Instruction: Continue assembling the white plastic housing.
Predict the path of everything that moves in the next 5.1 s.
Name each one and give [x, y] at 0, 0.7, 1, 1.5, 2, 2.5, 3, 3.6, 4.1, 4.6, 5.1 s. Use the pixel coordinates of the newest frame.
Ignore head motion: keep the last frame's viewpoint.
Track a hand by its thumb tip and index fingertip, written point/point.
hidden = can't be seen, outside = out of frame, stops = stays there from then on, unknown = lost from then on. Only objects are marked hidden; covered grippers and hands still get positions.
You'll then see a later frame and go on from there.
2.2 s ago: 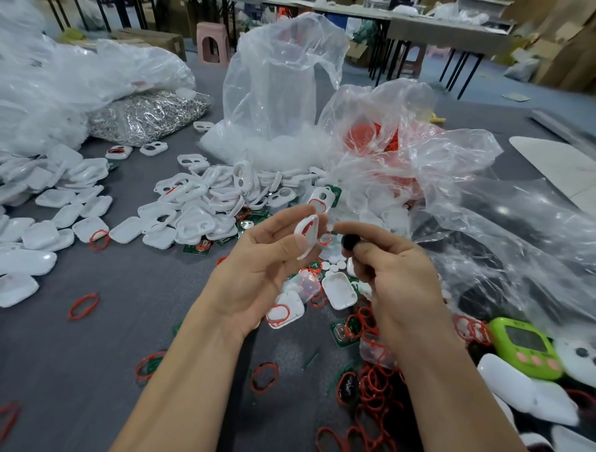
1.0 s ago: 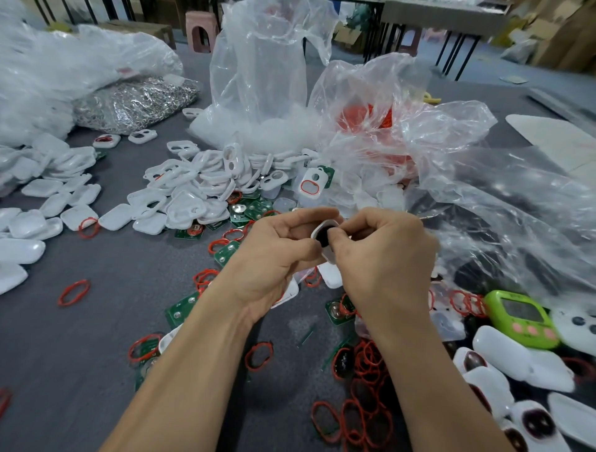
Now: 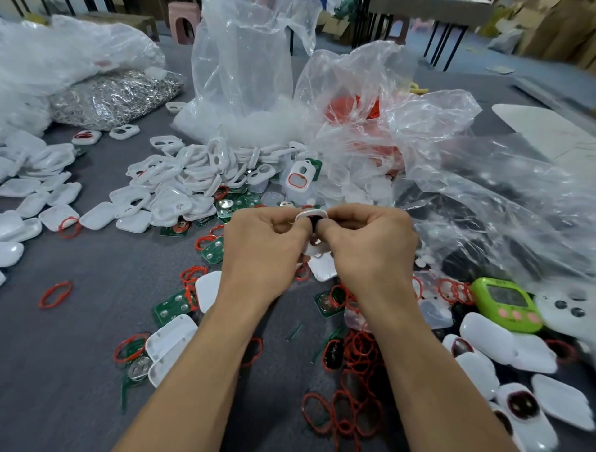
white plastic front housing: [311, 220] [276, 225] [267, 221] [286, 226] [275, 221] [279, 221] [283, 224] [304, 223] [289, 216] [272, 207] [270, 212]
black oval lens: [315, 222] [278, 216] [268, 212] [290, 217] [276, 212] [280, 212] [285, 216] [304, 215] [288, 208] [269, 199] [269, 205]
small white round button: hidden hidden hidden [307, 264] [314, 226] [323, 207] [320, 211] [303, 232] [290, 224] [274, 216] [273, 222]
left hand: [311, 216]/[323, 207] [275, 218]/[289, 211] [266, 214]/[279, 204] [291, 217]/[303, 211] [275, 207]/[290, 202] [279, 207]/[295, 200] [284, 213]/[298, 203] [269, 183]/[316, 193] [256, 180]/[297, 186] [236, 179]/[271, 181] [237, 177]/[273, 181]
right hand: [318, 219]/[319, 217] [360, 232]/[342, 221] [323, 241]/[304, 235] [322, 265]/[311, 257] [320, 232]/[309, 223] [325, 210]/[323, 202] [316, 221]/[324, 209] [309, 227]/[301, 224] [303, 234]/[286, 216] [285, 251]/[267, 204] [292, 247]/[273, 185]

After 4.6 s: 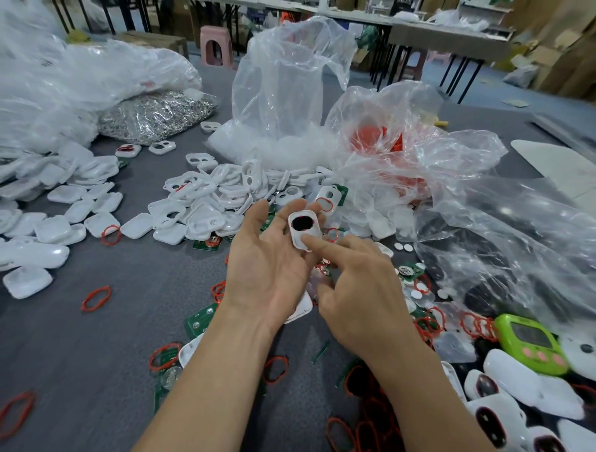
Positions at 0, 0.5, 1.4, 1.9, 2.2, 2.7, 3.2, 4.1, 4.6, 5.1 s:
white plastic front housing: [304, 230] [302, 235] [331, 251] [340, 251] [347, 249] [338, 249] [334, 250] [310, 225] [317, 227] [330, 241]
black oval lens: [303, 223] [301, 228] [331, 243] [340, 243] [347, 243] [337, 242] [333, 243] [307, 218] [313, 220] [328, 233]
small white round button: [305, 239] [304, 244] hidden hidden hidden hidden hidden [315, 233] [320, 236] [330, 250]
translucent silicone insert: hidden hidden hidden hidden hidden hidden hidden hidden [386, 211] [359, 235]
left hand: [274, 202]/[305, 206] [274, 201]/[307, 205] [318, 227]/[344, 222] [331, 232]/[359, 219] [341, 255]/[356, 229] [332, 258]/[342, 230] [335, 255]/[344, 237] [302, 221]/[321, 214] [310, 219]/[326, 213] [320, 235]/[338, 224]
right hand: [313, 273]/[299, 227] [321, 269]/[309, 210] [324, 251]/[344, 260] [334, 258]/[336, 259] [340, 252]/[342, 253] [349, 254]/[347, 254] [348, 254]/[346, 250] [380, 229]/[373, 229] [390, 202]/[381, 208] [362, 235]/[364, 231]

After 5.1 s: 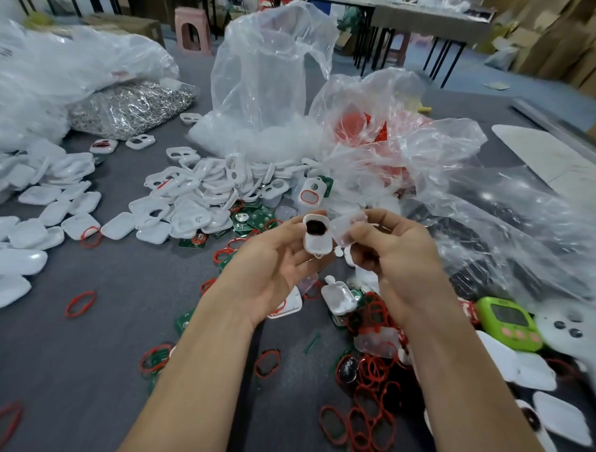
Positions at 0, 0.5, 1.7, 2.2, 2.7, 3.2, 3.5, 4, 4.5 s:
white plastic front housing: [318, 235] [326, 245] [331, 249] [335, 256] [323, 256] [326, 256] [325, 258] [325, 255] [288, 232]
black oval lens: [316, 227] [326, 235] [334, 241] [334, 246] [328, 247] [329, 248] [329, 249] [330, 245] hidden
translucent silicone insert: [346, 228] [333, 249] [331, 249] [335, 256] [323, 256] [326, 256] [325, 258] [325, 255] [288, 232]
left hand: [307, 229]/[325, 217] [322, 234]/[340, 227] [325, 233]/[352, 235] [330, 247]/[356, 240] [323, 245]/[341, 241] [325, 245]/[345, 242] [325, 248]/[343, 242] [329, 245]/[343, 239] [292, 223]/[300, 215]
right hand: [349, 228]/[351, 224] [338, 241]/[338, 240] [357, 224]/[360, 216] [339, 240]/[335, 233] [336, 243]/[336, 235] [338, 241]/[336, 233] [339, 242]/[335, 234] [340, 239]/[337, 235] [393, 235]/[383, 232]

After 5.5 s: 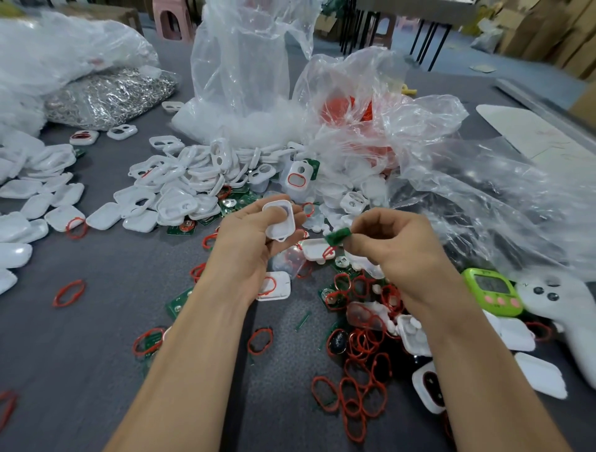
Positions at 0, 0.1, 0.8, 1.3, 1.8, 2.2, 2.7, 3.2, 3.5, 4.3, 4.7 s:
white plastic front housing: [278, 220] [279, 220] [278, 219] [281, 222] [306, 234] [322, 243] [325, 246] [323, 247] [324, 246] [316, 244] [315, 245]
translucent silicone insert: [279, 220] [280, 220] [279, 219] [282, 222] [306, 233] [318, 246] hidden hidden hidden hidden hidden
green circuit board: [338, 237] [338, 233] [345, 253] stops
green circuit board with coin battery: [332, 297] [332, 297] [328, 294] [330, 255] [336, 204] [328, 231] [325, 242] [323, 245] [324, 244] [316, 241] [315, 242]
left hand: [285, 216]/[290, 201] [286, 215]/[291, 201] [284, 215]/[290, 201] [289, 218]/[294, 205] [304, 212]/[318, 214] [299, 200]/[337, 223] [305, 203]/[340, 227] [305, 204]/[337, 229] [306, 207]/[338, 229] [324, 241]/[337, 227] [325, 243]/[337, 229]
right hand: [339, 248]/[347, 242] [340, 247]/[349, 239] [322, 287]/[319, 279] [332, 267]/[337, 260] [346, 202]/[342, 191] [333, 216]/[337, 219] [329, 221]/[332, 230] [324, 225]/[330, 229] [323, 226]/[331, 227] [354, 204]/[349, 223] [329, 227]/[320, 224]

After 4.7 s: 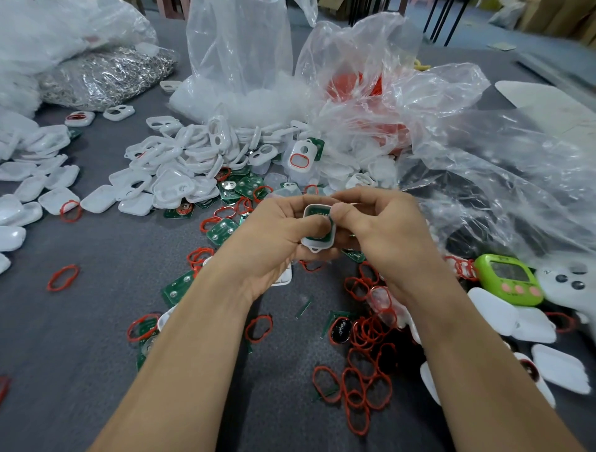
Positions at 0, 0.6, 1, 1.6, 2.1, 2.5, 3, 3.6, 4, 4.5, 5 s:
white plastic front housing: [318, 228] [322, 233] [319, 233] [310, 213] [296, 208] [295, 206] [312, 217] [311, 216] [312, 218] [326, 228] [328, 222]
green circuit board with coin battery: [318, 226] [322, 229] [319, 231] [310, 211] [296, 206] [295, 205] [311, 213] [311, 214] [311, 215] hidden hidden
white plastic back cover: hidden hidden hidden hidden [376, 200] [368, 189] [326, 215] [348, 179] [335, 208] [326, 227] [328, 220]
left hand: [329, 227]/[341, 212] [330, 228]/[345, 217] [314, 226]/[343, 218] [306, 210]/[329, 195] [288, 190]/[310, 187] [288, 190]/[308, 187] [300, 196]/[325, 197] [300, 195]/[326, 196] [305, 197]/[332, 198] [321, 210]/[344, 207] [324, 210]/[345, 197]
right hand: [333, 209]/[323, 206] [331, 213]/[320, 199] [329, 213]/[318, 206] [367, 194]/[358, 191] [383, 214]/[371, 201] [386, 184]/[379, 181] [343, 221]/[337, 213] [362, 194]/[347, 179] [346, 204]/[341, 195] [332, 205]/[316, 195] [335, 203]/[328, 207]

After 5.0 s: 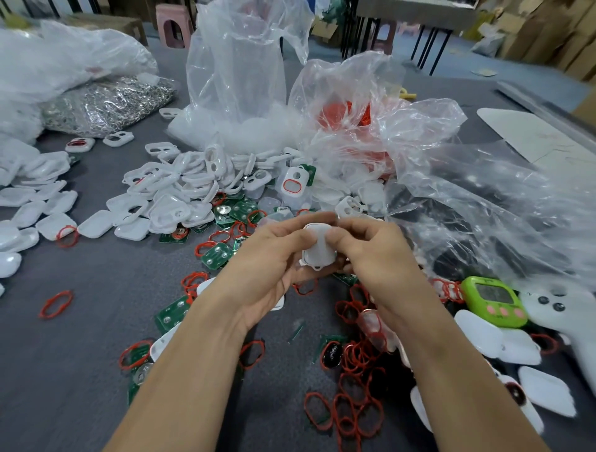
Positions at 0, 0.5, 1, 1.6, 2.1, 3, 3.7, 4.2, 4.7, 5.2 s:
white plastic front housing: [319, 247] [325, 239] [326, 241] [315, 241] [329, 236] [325, 249] [314, 229] [334, 240] stops
white plastic back cover: [319, 245] [325, 238] [326, 240] [315, 239] [330, 235] [325, 248] [314, 227] hidden hidden hidden
left hand: [315, 235]/[335, 223] [319, 234]/[325, 213] [318, 234]/[328, 218] [308, 228]/[312, 216] [323, 240]/[330, 214] [327, 227]/[338, 219] [315, 224]/[315, 213] [317, 235]/[327, 207] [326, 236]/[328, 219] [326, 236]/[338, 217]
right hand: [326, 229]/[319, 233] [325, 223]/[331, 222] [325, 226]/[332, 223] [320, 244]/[314, 235] [334, 243]/[331, 227] [323, 235]/[316, 231] [317, 225]/[306, 227] [329, 234]/[317, 229] [313, 265]/[302, 246] [320, 265]/[306, 239]

